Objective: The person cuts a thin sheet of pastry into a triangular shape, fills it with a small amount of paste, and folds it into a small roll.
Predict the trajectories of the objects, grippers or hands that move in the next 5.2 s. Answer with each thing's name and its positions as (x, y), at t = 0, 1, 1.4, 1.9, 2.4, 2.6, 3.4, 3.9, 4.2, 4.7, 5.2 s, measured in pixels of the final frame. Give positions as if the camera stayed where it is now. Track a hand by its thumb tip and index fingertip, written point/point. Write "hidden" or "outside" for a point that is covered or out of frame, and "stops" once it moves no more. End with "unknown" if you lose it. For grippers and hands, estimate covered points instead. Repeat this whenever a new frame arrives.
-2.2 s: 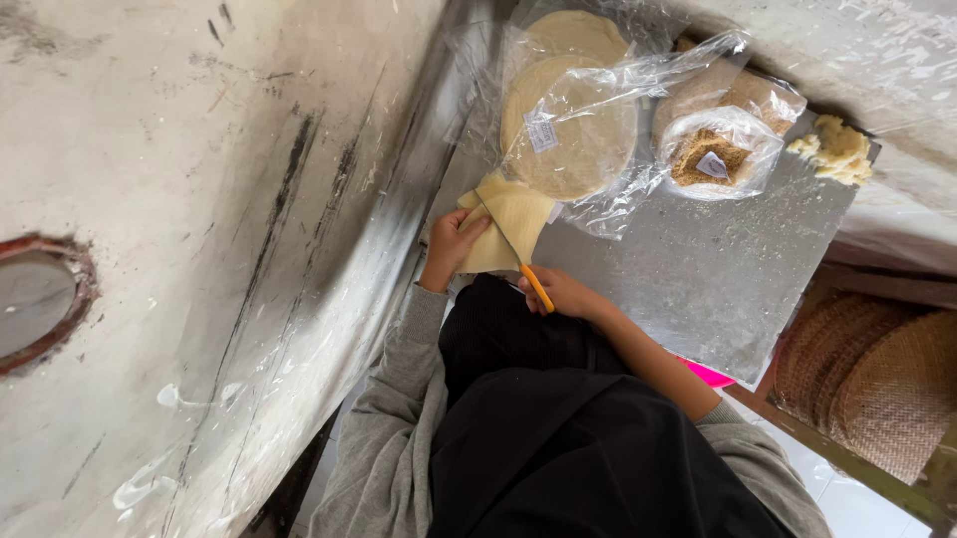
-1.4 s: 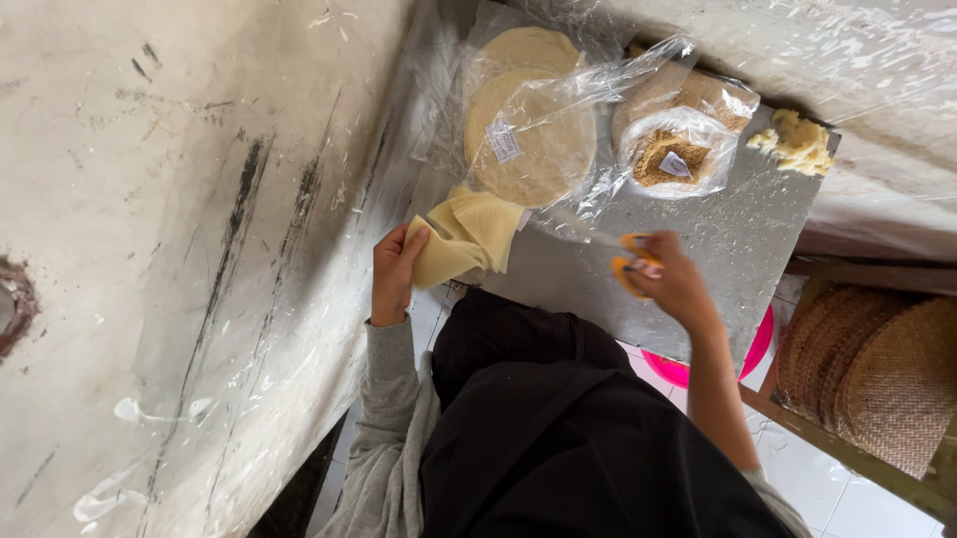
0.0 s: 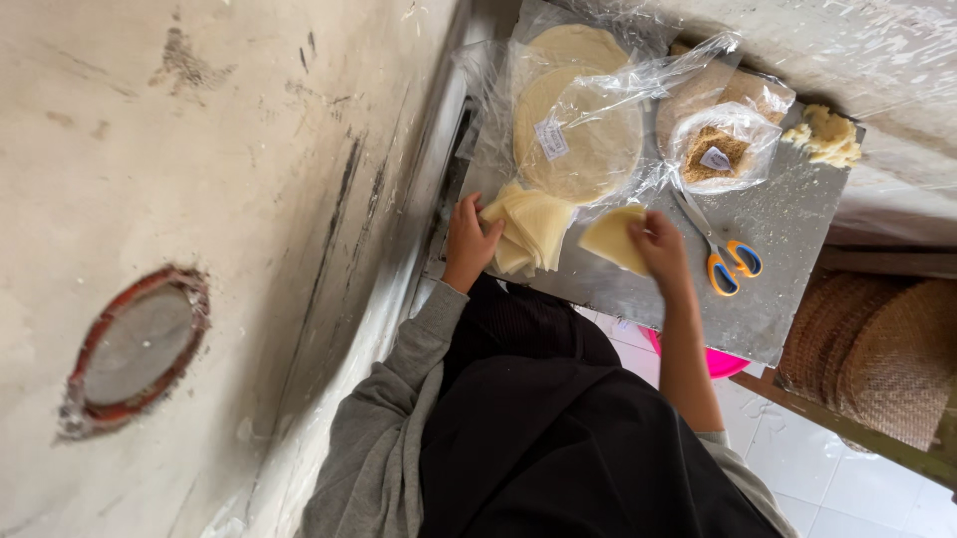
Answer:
large fanned bunch of cut pastry sheets: (528, 227) (538, 240) (665, 240) (753, 261) (732, 241) (753, 239) (821, 242) (651, 200) (714, 132) (547, 146) (544, 174)
small stack of pastry triangles: (616, 239) (665, 232) stops
clear plastic bag: (640, 90) (640, 90) (640, 90) (665, 94) (635, 101) (645, 110) (676, 130) (657, 157) (700, 133) (540, 157) (533, 186)
left hand: (503, 221)/(478, 194) (519, 263)/(503, 228) (641, 257)/(649, 220) (616, 220)/(645, 181) (629, 179)/(617, 178) (650, 179)/(623, 183) (703, 181)/(697, 177) (714, 272)/(716, 262) (711, 276)/(714, 222) (543, 171)/(550, 162) (528, 210)/(532, 188)
right hand: (632, 225)/(631, 218) (545, 266)/(560, 220) (656, 274)/(635, 224) (752, 271)/(746, 247) (733, 250)/(721, 224) (754, 245)/(718, 214) (772, 262)/(810, 234) (630, 202)/(629, 184) (719, 178)/(711, 125) (567, 179)/(572, 156) (571, 242)/(581, 184)

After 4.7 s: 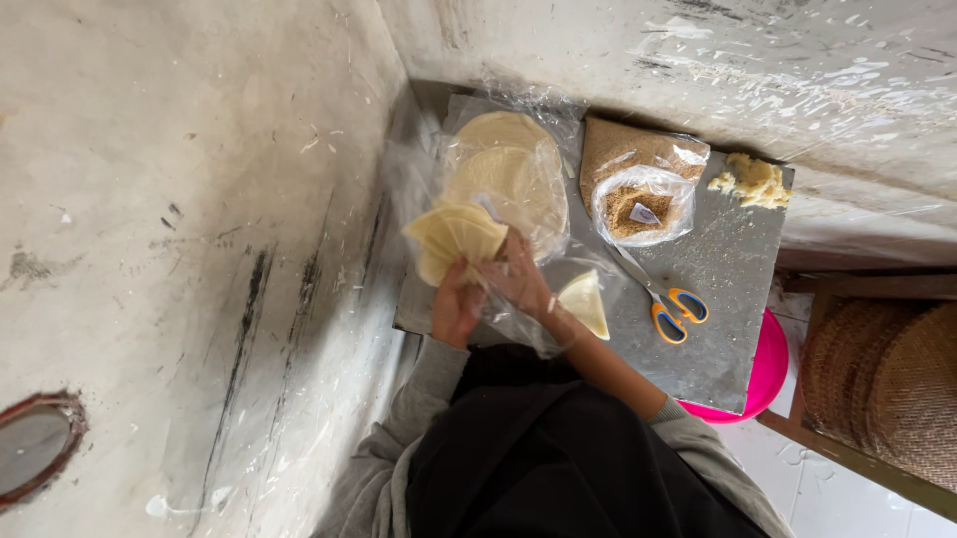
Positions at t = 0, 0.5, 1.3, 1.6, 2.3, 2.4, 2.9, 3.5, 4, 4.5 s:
orange-handled scissors: (658, 296) (658, 296) (658, 296) (662, 294) (671, 318) (680, 320) (548, 160) (527, 162) stops
large fanned bunch of cut pastry sheets: (455, 239) (453, 265) (490, 205) (506, 203) (515, 199) (516, 196) (488, 186) stops
small stack of pastry triangles: (585, 302) (585, 302) (585, 302) (585, 302) (585, 302) (585, 302) (585, 302) (584, 297) (607, 304) (688, 283)
clear plastic bag: (461, 244) (453, 272) (491, 198) (498, 190) (510, 184) (511, 182) (484, 179) stops
left hand: (460, 258)/(470, 246) (453, 294)/(455, 274) (483, 221)/(456, 202) (554, 237)/(557, 207) (550, 281)/(550, 243) (529, 270)/(539, 239) (510, 260)/(522, 239) (557, 286)/(543, 259) (591, 292)/(576, 274) (658, 292)/(643, 278)
right hand: (483, 263)/(490, 238) (492, 321)/(501, 262) (604, 205)/(610, 201) (654, 310)/(677, 303) (663, 320)/(679, 322) (671, 324)/(687, 324) (542, 165)/(551, 154) (588, 303)/(611, 283) (611, 302)/(625, 292) (698, 267)/(717, 247)

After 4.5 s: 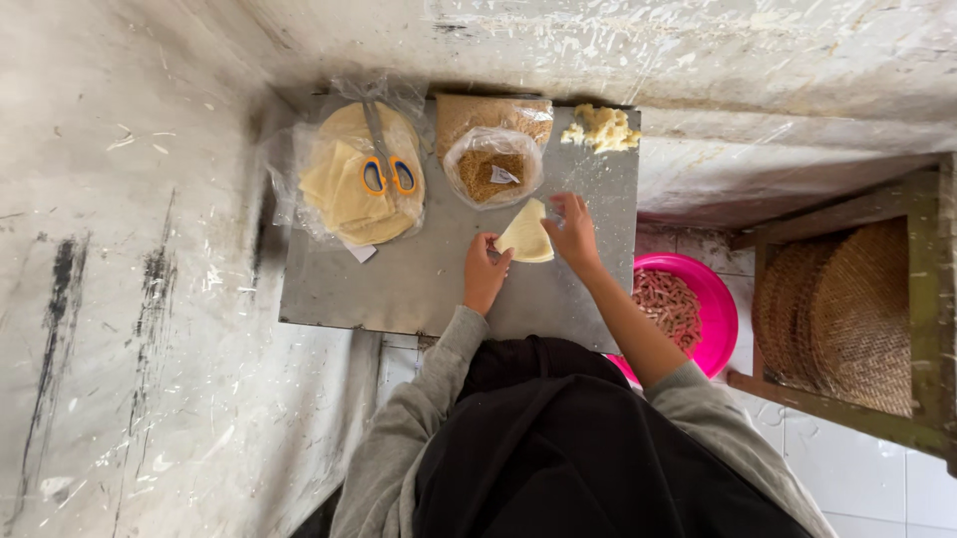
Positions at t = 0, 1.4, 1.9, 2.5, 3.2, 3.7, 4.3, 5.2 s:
small stack of pastry triangles: (525, 235) (454, 232) (448, 238) stops
small white paper scoop: (504, 176) (504, 176) (504, 176) (504, 176) (504, 176) (504, 176) (495, 171) (515, 204)
left hand: (509, 251)/(496, 241) (464, 243)/(448, 232) (519, 242)/(507, 238) (514, 235)/(502, 224) (511, 243)/(500, 233) (511, 246)/(500, 236) (509, 240)/(498, 234) (506, 254)/(495, 233)
right hand: (543, 221)/(554, 198) (532, 252)/(523, 239) (609, 181)/(594, 143) (554, 229)/(540, 210) (564, 233)/(536, 214) (555, 241)/(522, 210) (498, 177)/(502, 164) (518, 204)/(523, 201)

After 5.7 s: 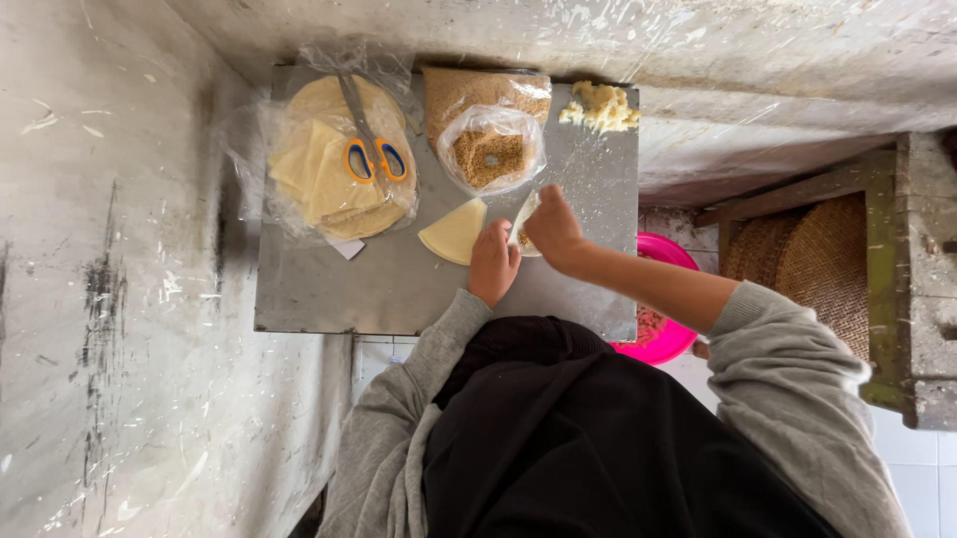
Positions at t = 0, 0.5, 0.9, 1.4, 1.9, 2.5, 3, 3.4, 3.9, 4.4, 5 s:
thin pastry wrapper: (525, 227) (537, 230) (537, 227) (537, 223) (533, 215) (536, 214) (538, 212) (537, 210) (537, 219) (536, 217) (535, 211)
small white paper scoop: (523, 221) (491, 147) (501, 155) stops
left hand: (514, 248)/(508, 226) (525, 259)/(518, 235) (523, 250)/(517, 232) (530, 257)/(529, 239) (529, 229)/(524, 228) (530, 226)/(524, 223) (530, 221)/(525, 218) (532, 222)/(529, 219) (534, 222)/(530, 222) (533, 213)/(527, 210) (530, 202)/(522, 201)
right hand: (556, 231)/(554, 229) (491, 144)/(495, 122) (548, 240)/(565, 208) (544, 244)/(555, 224) (533, 231)/(544, 216) (540, 231)/(546, 226) (542, 225)/(542, 220) (546, 225)/(545, 218) (548, 229)/(549, 221) (550, 217)/(549, 210) (547, 213)/(547, 206)

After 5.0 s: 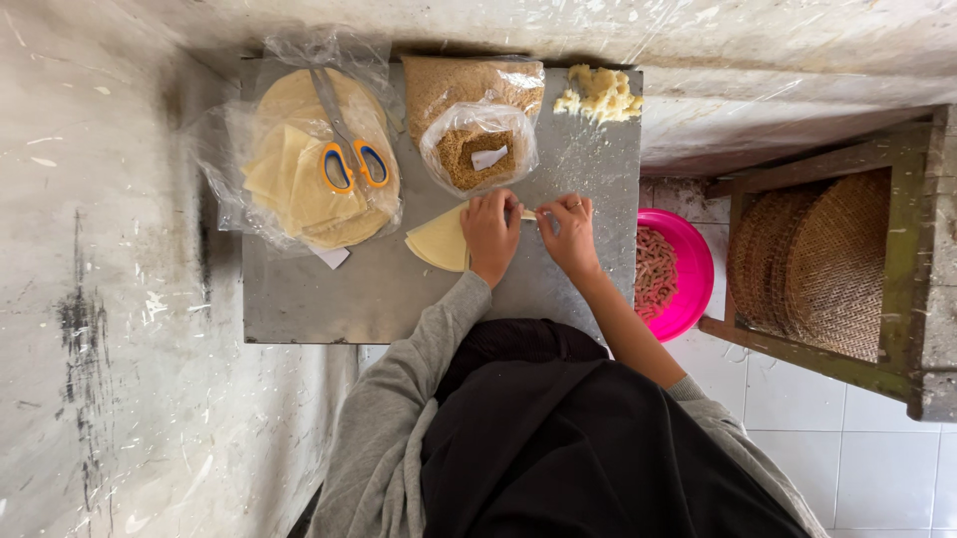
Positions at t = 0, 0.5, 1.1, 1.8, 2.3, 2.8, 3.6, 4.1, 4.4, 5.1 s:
thin pastry wrapper: (528, 215) (527, 218) (555, 255) (513, 249) (509, 243) (501, 243) (504, 250) (509, 250) (504, 251) (674, 258)
left hand: (522, 206)/(514, 206) (526, 220)/(520, 216) (478, 233)/(465, 218) (498, 246)/(499, 242) (497, 247)/(496, 238) (496, 249)/(495, 240) (495, 256)/(495, 242) (490, 254)/(490, 243) (495, 256)/(494, 242) (460, 271)/(451, 243)
right hand: (540, 217)/(540, 210) (542, 222)/(539, 214) (570, 262)/(560, 253) (558, 228)/(539, 205) (553, 242)/(522, 232) (548, 258)/(512, 246) (552, 263)/(517, 252) (553, 268)/(529, 254) (545, 269)/(514, 250) (686, 259)/(720, 244)

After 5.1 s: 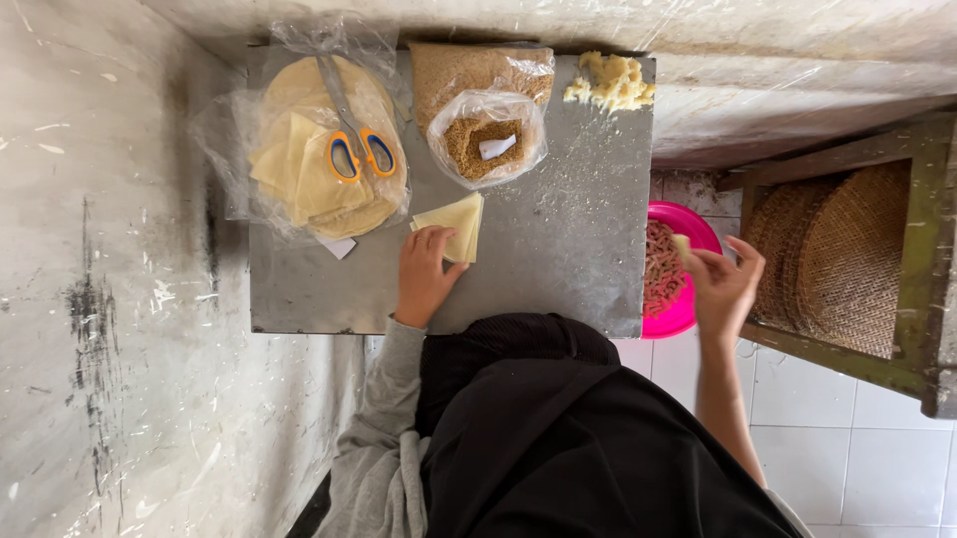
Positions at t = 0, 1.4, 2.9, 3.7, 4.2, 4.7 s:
left hand: (464, 261)/(455, 233) (528, 241)/(512, 221) (510, 228)/(497, 222) stops
right hand: (695, 251)/(730, 235) (606, 134)/(592, 91) (544, 212)/(519, 184) (546, 221)/(518, 187) (536, 217)/(513, 186) (558, 225)/(524, 199)

